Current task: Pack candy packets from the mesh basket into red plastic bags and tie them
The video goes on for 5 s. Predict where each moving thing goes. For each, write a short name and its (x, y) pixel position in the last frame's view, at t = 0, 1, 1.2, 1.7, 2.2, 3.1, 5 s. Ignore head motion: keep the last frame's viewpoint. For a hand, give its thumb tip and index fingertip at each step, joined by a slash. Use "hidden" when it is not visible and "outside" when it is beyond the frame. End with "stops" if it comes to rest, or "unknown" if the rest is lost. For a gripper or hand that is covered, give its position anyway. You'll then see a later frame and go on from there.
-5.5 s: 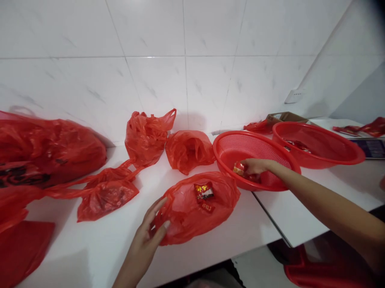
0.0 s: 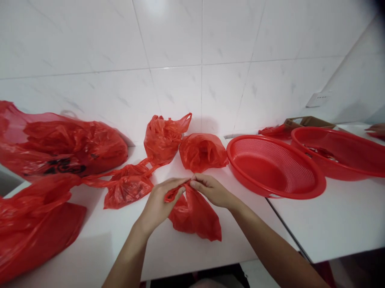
red plastic bag: (194, 213) (185, 191) (184, 187) (183, 185) (183, 186) (190, 198) (119, 205)
left hand: (183, 189)/(192, 184) (172, 177)/(171, 179) (172, 175)/(171, 177) (174, 175)/(170, 174) (172, 175)/(170, 175) (170, 181)/(169, 178) (120, 196)/(129, 183)
right hand: (190, 184)/(191, 191) (192, 177)/(194, 176) (193, 174)/(195, 174) (193, 172)/(196, 169) (194, 173)/(196, 170) (216, 184)/(224, 193) (217, 186)/(218, 188)

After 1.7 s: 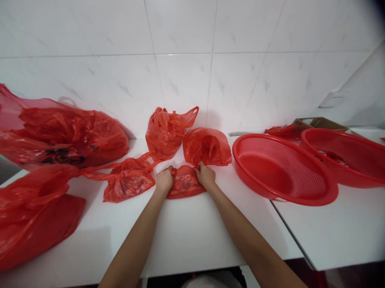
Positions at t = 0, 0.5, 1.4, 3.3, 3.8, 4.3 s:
red plastic bag: (185, 182) (185, 183) (194, 198) (118, 200) (126, 187) (122, 175)
left hand: (176, 171)/(171, 170) (173, 171)/(172, 171) (172, 177)/(171, 174) (119, 190)/(130, 177) (128, 183)/(132, 167) (138, 190)/(141, 177)
right hand: (196, 169)/(199, 166) (197, 170)/(199, 167) (220, 183)/(228, 193) (221, 186)/(221, 187) (221, 186)/(221, 188) (217, 188)/(218, 191)

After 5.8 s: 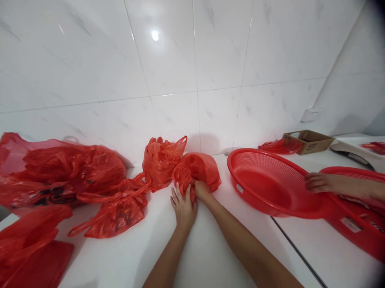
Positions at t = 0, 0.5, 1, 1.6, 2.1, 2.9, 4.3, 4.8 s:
red plastic bag: hidden (219, 204) (217, 231) (212, 249) (205, 235) (203, 233) (220, 287) (217, 271)
red and white candy packet: hidden hidden (289, 202) (289, 202) (289, 202) (289, 202) (265, 202) (215, 258)
stack of empty red plastic bags: (197, 172) (209, 183) (212, 182) (219, 181) stops

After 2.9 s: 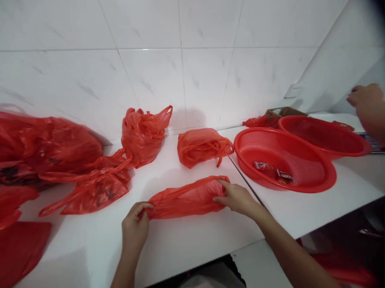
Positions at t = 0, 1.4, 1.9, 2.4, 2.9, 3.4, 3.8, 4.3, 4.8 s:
red plastic bag: (186, 199) (200, 237) (196, 226) (195, 223) (192, 223) (193, 226) (191, 222) (193, 223) (190, 227)
red and white candy packet: (263, 166) (242, 169) (196, 217) (185, 227) stops
dark red candy packet: (285, 176) (285, 176) (285, 176) (255, 190) (248, 168) (195, 198) (197, 211) stops
red mesh basket: (284, 160) (284, 160) (284, 160) (284, 160) (284, 160) (284, 160) (284, 160) (266, 177) (281, 184)
left hand: (150, 212)/(155, 207) (157, 224)/(159, 231) (160, 219)/(167, 206) (152, 222)/(157, 204) (149, 226)/(156, 215) (155, 219)/(152, 200) (147, 222)/(144, 202) (150, 221)/(153, 207) (151, 238)/(152, 239)
right hand: (213, 202)/(213, 183) (243, 172)/(235, 171) (207, 224)/(190, 209) (256, 194)/(248, 179) (248, 173)/(248, 172) (196, 202)/(195, 201) (230, 183)/(226, 174) (244, 210)/(237, 198) (221, 221)/(218, 211)

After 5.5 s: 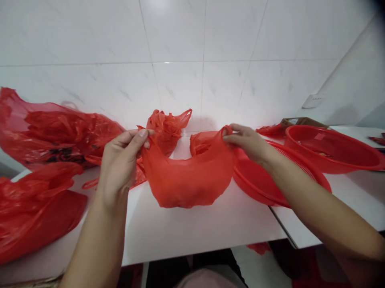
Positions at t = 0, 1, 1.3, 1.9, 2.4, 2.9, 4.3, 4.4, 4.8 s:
red plastic bag: (188, 178) (182, 169) (171, 181) (165, 177) (176, 184) (182, 188) (183, 181) (183, 181) (184, 186)
left hand: (146, 131)/(152, 140) (166, 137)/(168, 129) (184, 142)/(180, 154) (167, 140)/(169, 155) (170, 164)/(176, 165) (177, 160)/(181, 164) (177, 167)/(176, 166) (177, 168)/(175, 167) (173, 173)/(174, 172)
right hand: (223, 140)/(225, 139) (200, 132)/(198, 124) (173, 139)/(166, 127) (177, 147)/(173, 146) (180, 145)/(171, 144) (191, 159)/(190, 163) (191, 165)/(192, 166) (191, 165)/(192, 165) (190, 169)/(192, 170)

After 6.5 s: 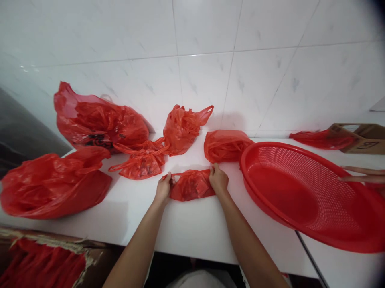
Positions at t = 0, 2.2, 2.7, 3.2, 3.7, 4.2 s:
red plastic bag: (191, 185) outside hidden hidden hidden hidden
left hand: (171, 169)/(176, 179) outside unknown

